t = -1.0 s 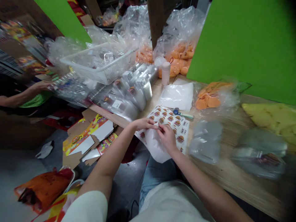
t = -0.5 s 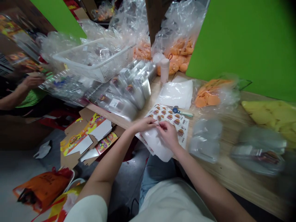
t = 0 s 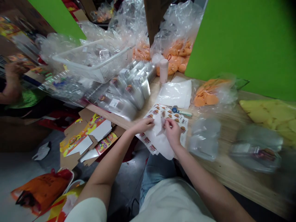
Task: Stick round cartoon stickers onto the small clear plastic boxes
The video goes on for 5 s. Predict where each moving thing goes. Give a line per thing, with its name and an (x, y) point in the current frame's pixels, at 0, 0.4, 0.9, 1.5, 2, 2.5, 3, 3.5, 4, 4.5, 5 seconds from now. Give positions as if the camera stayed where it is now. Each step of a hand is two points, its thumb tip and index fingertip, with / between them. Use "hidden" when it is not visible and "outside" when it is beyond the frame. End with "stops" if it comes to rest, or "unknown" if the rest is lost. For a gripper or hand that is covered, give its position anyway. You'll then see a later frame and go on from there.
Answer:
round burger cartoon sticker: (165, 125) (175, 136) (221, 144) (209, 145) (206, 146) (208, 146) (226, 155) (250, 175) (271, 158) (270, 155) (270, 155)
small clear plastic clamshell box: (205, 138) (205, 138) (210, 137) (207, 137) (207, 137) (209, 136) (219, 140) (245, 153) (262, 147) (260, 148) (260, 148)
left hand: (154, 124)/(152, 126) (170, 130)/(171, 127) (208, 157)/(202, 131) (204, 155)/(205, 138) (204, 156)/(207, 143) (202, 155)/(207, 148) (223, 154)/(216, 147) (248, 174)/(236, 168) (214, 133)/(210, 142) (159, 121)/(155, 118) (160, 123)/(160, 128)
right hand: (168, 122)/(165, 120) (180, 146)/(175, 139) (229, 145)/(231, 136) (216, 143)/(218, 134) (215, 145)/(218, 136) (219, 147)/(229, 135) (219, 165)/(237, 146) (237, 183)/(258, 167) (270, 164)/(275, 148) (203, 147)/(201, 135) (162, 128)/(162, 124)

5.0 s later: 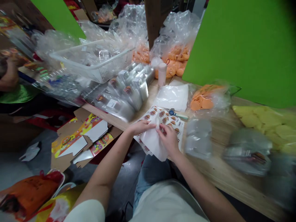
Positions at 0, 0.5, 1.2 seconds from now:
round burger cartoon sticker: hidden (162, 133) (208, 160)
left hand: (157, 125)/(157, 130) (155, 129)/(154, 131) (203, 161)/(197, 140)
right hand: (158, 130)/(159, 126) (163, 126)/(160, 128) (214, 157)/(214, 143)

